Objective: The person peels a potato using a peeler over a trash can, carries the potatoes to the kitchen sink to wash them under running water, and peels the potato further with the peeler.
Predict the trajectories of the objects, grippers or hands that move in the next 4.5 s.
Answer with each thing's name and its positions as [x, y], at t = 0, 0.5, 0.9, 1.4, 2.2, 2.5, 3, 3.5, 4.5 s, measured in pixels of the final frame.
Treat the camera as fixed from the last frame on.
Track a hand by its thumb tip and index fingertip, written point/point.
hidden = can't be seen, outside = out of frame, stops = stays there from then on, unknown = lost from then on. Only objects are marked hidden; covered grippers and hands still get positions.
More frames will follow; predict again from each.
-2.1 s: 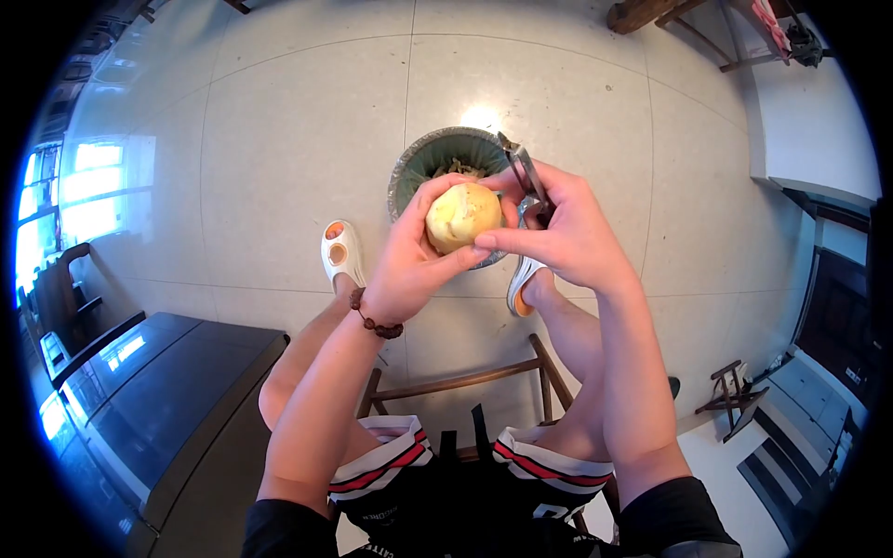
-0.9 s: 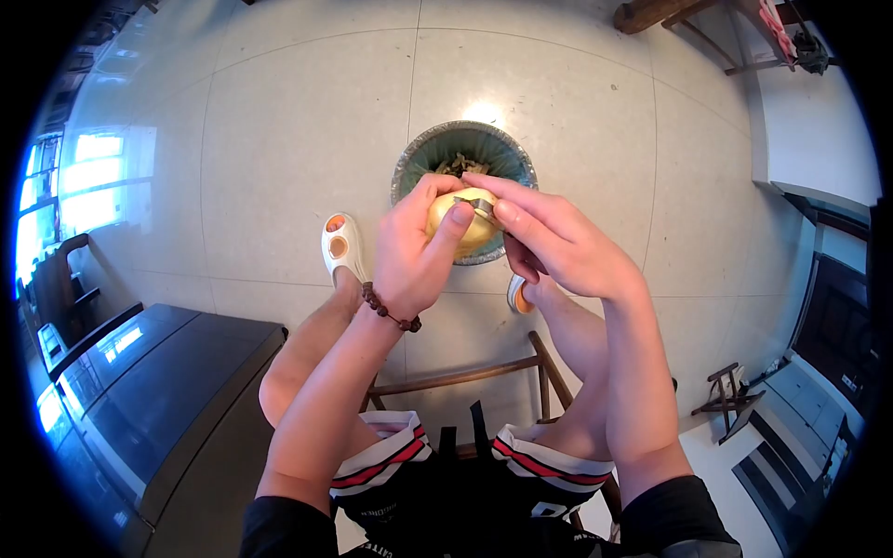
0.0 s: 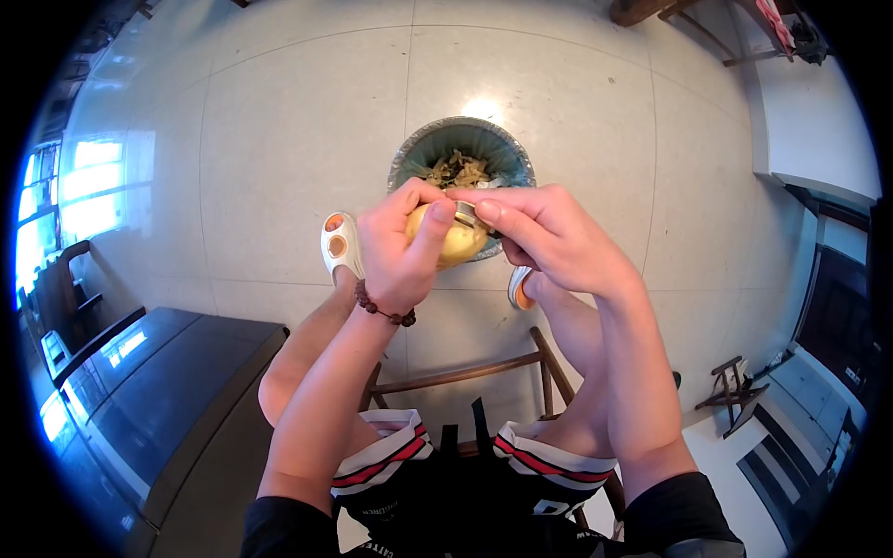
large peeled potato: [448, 233] [455, 244] [447, 229] [445, 240] [451, 246] [451, 247] [439, 243] [360, 269] outside
metal vegetable peeler: [474, 218] [488, 194] [522, 192] [504, 189] [472, 213] [473, 209] [522, 164] [480, 185] outside
left hand: [449, 198]/[442, 209] [423, 183]/[465, 212] [406, 166]/[454, 177] [401, 170]/[462, 190] [430, 191]/[468, 201] [434, 185]/[469, 204] [417, 175]/[460, 195] [312, 228]/[385, 208] outside
right hand: [480, 204]/[450, 203] [500, 191]/[475, 219] [489, 220]/[473, 179] [453, 247]/[455, 193] [476, 192]/[439, 169] [478, 189]/[442, 179] [499, 185]/[501, 200] [479, 234]/[478, 206] outside

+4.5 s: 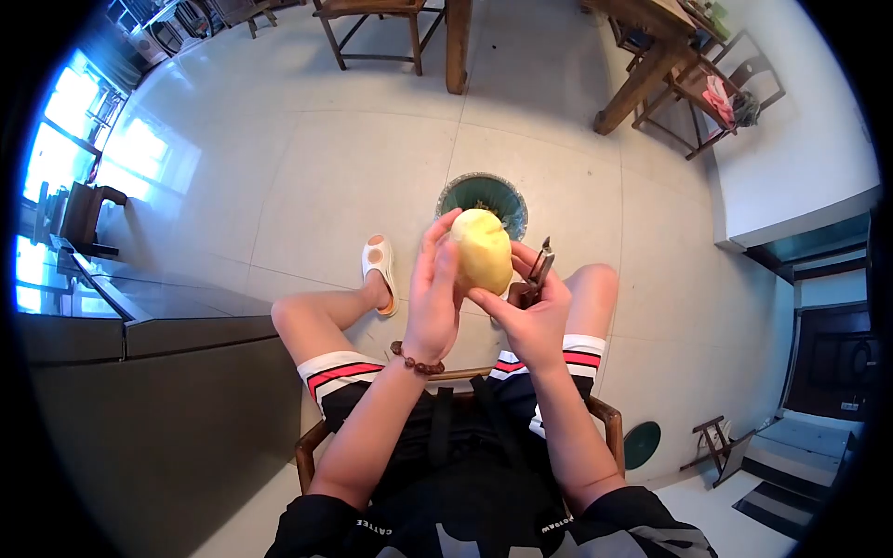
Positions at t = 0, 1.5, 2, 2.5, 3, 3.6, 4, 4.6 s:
large peeled potato: [480, 252] [474, 286] [465, 278] [462, 262] [456, 262] [457, 269] [461, 274] [460, 278]
metal vegetable peeler: [539, 272] [562, 300] [553, 285] [484, 292] [476, 295] [472, 298] stops
left hand: [454, 246]/[460, 217] [420, 256]/[503, 253] [414, 250]/[460, 225] [435, 249]/[447, 211] [437, 257]/[445, 213] [427, 264]/[449, 223] [419, 261]/[454, 234] [390, 254]/[445, 216]
right hand: [473, 293]/[500, 243] [470, 351]/[531, 239] [540, 292]/[545, 220] [502, 298]/[507, 326] [489, 302]/[503, 326] [486, 300]/[500, 326] [489, 307]/[506, 323] [493, 305]/[515, 299]

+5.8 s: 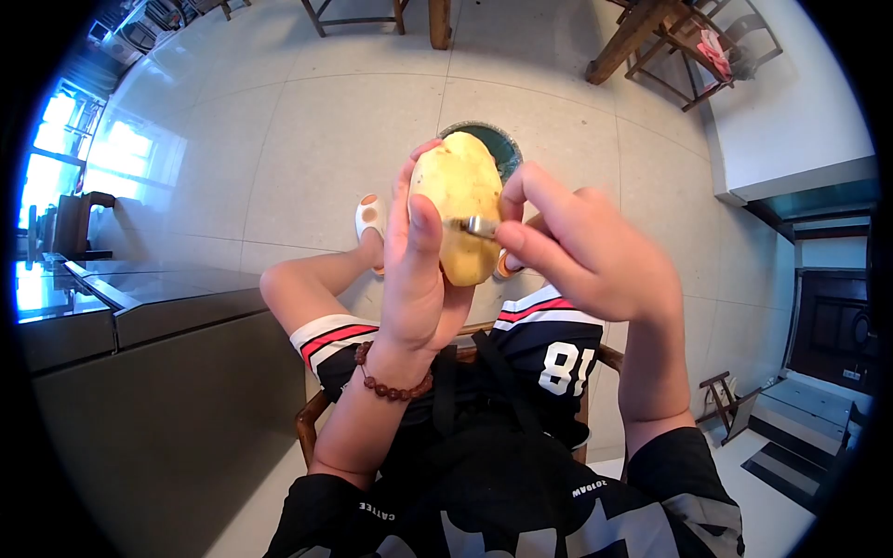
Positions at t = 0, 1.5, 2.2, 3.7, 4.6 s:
large peeled potato: [459, 206] [467, 225] [466, 222] [447, 138] [486, 85]
metal vegetable peeler: [480, 227] [500, 235] [494, 242] [487, 131] [531, 77]
left hand: [409, 192]/[441, 142] [442, 193]/[453, 162] [442, 199]/[449, 157] [437, 115]/[449, 112] [498, 93]/[486, 75]
right hand: [503, 226]/[522, 216] [519, 213]/[537, 222] [503, 222]/[529, 219] [482, 138]/[494, 151] [530, 69]/[514, 78]

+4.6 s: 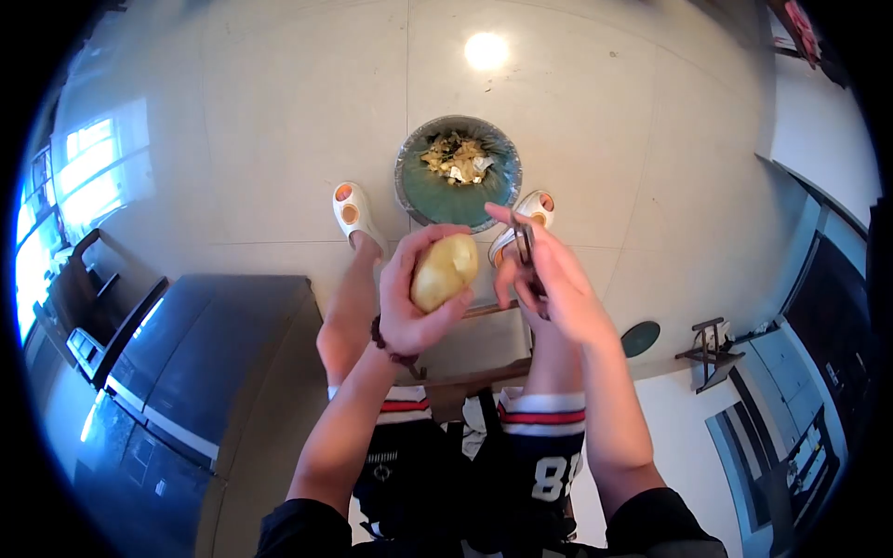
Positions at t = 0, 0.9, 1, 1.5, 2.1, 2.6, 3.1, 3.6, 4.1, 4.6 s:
large peeled potato: [445, 272] hidden hidden hidden hidden hidden hidden [300, 363] [380, 272] [400, 308]
metal vegetable peeler: [526, 251] hidden hidden hidden hidden hidden hidden [475, 191] [481, 188] [484, 230]

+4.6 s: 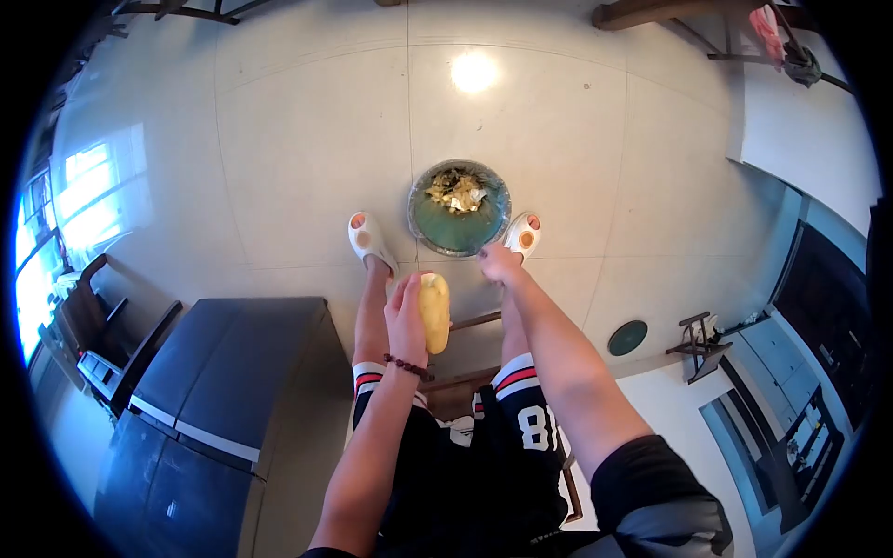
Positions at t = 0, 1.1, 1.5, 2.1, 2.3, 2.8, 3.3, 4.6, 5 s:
large peeled potato: [434, 312] hidden hidden hidden hidden hidden hidden [861, 360] [860, 331]
metal vegetable peeler: [483, 252] hidden hidden hidden hidden hidden hidden [848, 384] [847, 357]
small peeled potato: hidden hidden hidden hidden hidden hidden hidden [848, 384] [847, 354]

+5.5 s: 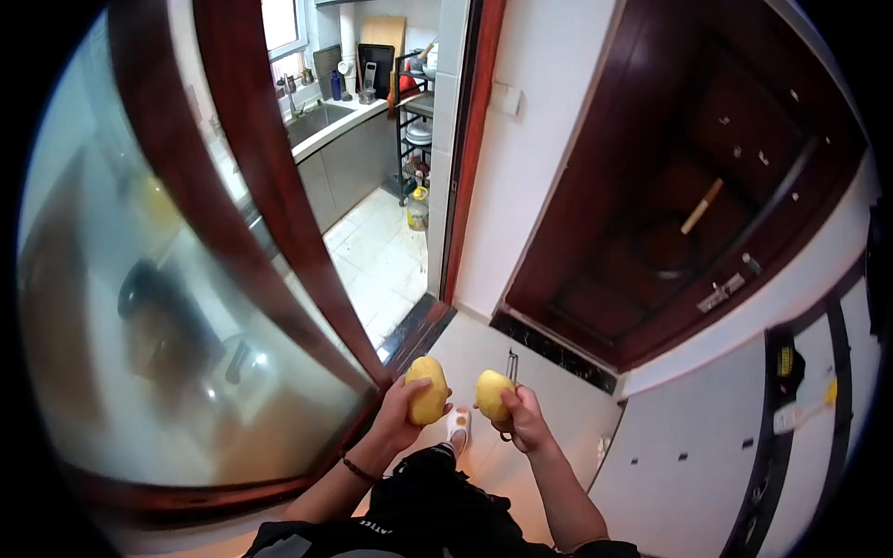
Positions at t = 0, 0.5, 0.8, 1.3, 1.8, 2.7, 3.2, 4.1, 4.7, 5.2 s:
large peeled potato: [426, 391] [415, 222] [370, 182] [305, 157] [273, 139] [272, 135] [289, 117] [290, 117] [287, 127] [289, 129]
metal vegetable peeler: [511, 384] [464, 208] [405, 148] [333, 126] [296, 115] [271, 130] hidden hidden [292, 123] [303, 143]
small peeled potato: [494, 395] [454, 206] [399, 150] [327, 129] [293, 121] [263, 142] stops
left hand: [429, 382]/[433, 371] [411, 215]/[416, 217] [365, 177]/[370, 180] [302, 153]/[305, 156] [271, 135]/[273, 139] [270, 132]/[270, 138] [287, 115]/[289, 119] [288, 114]/[289, 119] [285, 124]/[286, 129] [288, 125]/[288, 131]
right hand: [503, 387]/[485, 390] [456, 208]/[450, 221] [397, 150]/[397, 160] [324, 130]/[327, 136] [289, 121]/[293, 124] [272, 132]/[272, 130] [304, 106]/[302, 102] [303, 107]/[303, 104] [292, 123]/[295, 124] [302, 143]/[301, 145]

